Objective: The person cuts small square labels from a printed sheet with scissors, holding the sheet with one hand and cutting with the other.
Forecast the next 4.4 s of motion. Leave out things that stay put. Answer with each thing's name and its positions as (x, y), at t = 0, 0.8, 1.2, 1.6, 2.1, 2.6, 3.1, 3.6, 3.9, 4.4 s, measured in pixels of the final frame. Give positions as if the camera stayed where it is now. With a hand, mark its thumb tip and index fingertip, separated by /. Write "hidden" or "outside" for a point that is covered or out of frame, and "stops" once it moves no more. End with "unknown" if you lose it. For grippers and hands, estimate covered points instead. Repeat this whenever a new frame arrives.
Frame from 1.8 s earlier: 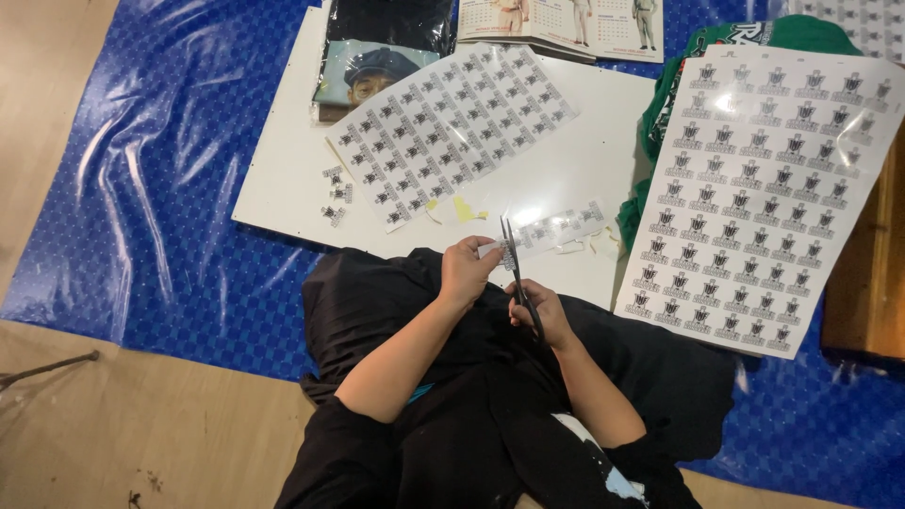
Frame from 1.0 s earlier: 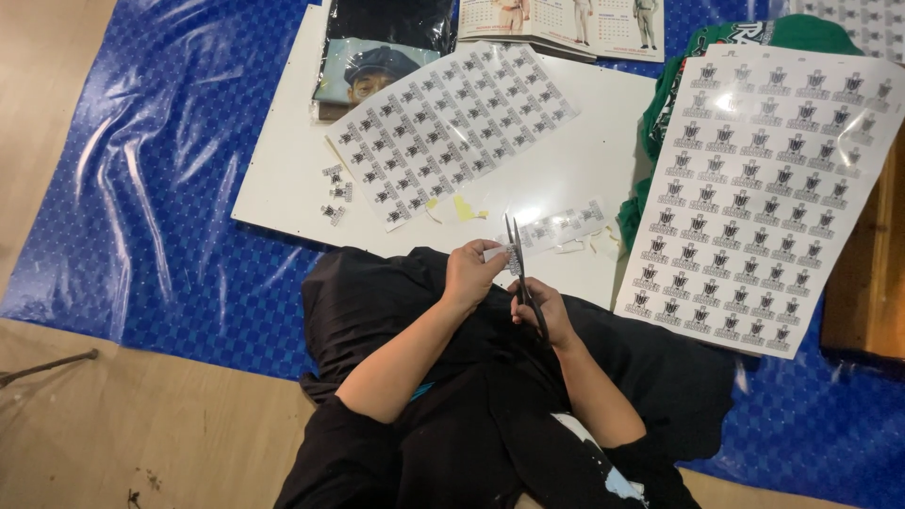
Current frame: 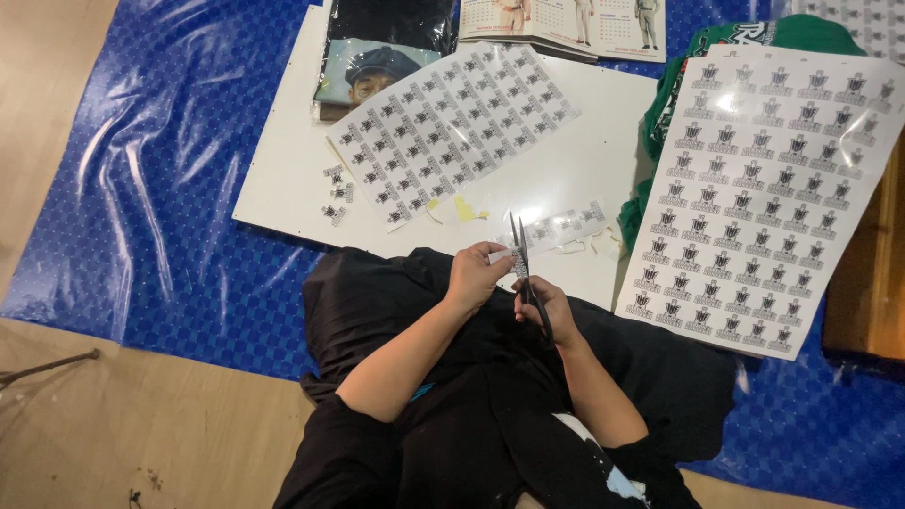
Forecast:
small printed label: (511, 262) (509, 266) (505, 266) (499, 265) (497, 266) (497, 267) (498, 263) stops
left hand: (509, 262)/(506, 253) (507, 266)/(504, 255) (506, 268)/(503, 253) (500, 265)/(499, 254) (496, 268)/(497, 256) (497, 272)/(493, 259) (506, 259)/(497, 250) (501, 263)/(500, 267) (497, 268)/(496, 273) (495, 269)/(493, 274)

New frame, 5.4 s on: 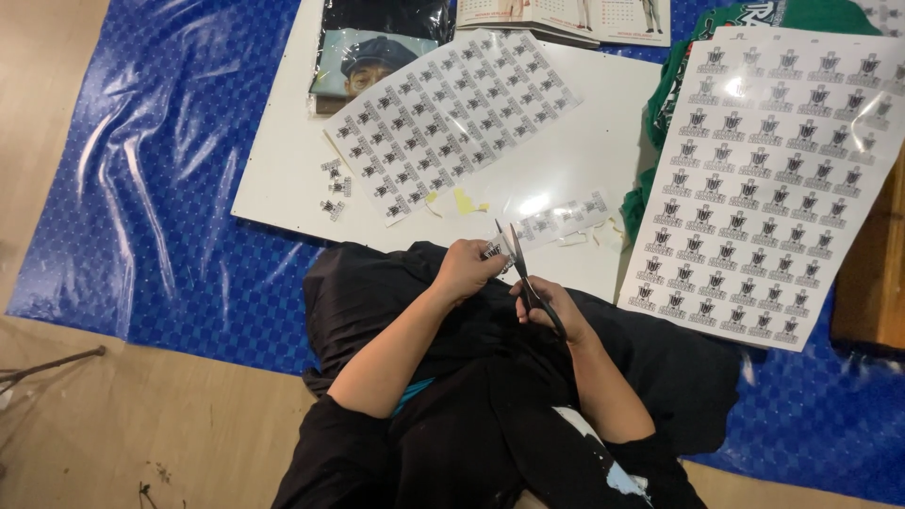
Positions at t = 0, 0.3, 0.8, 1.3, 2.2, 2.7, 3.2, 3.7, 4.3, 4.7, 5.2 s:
small printed label: (498, 250) (496, 250) (501, 248) (504, 244) (508, 244) stops

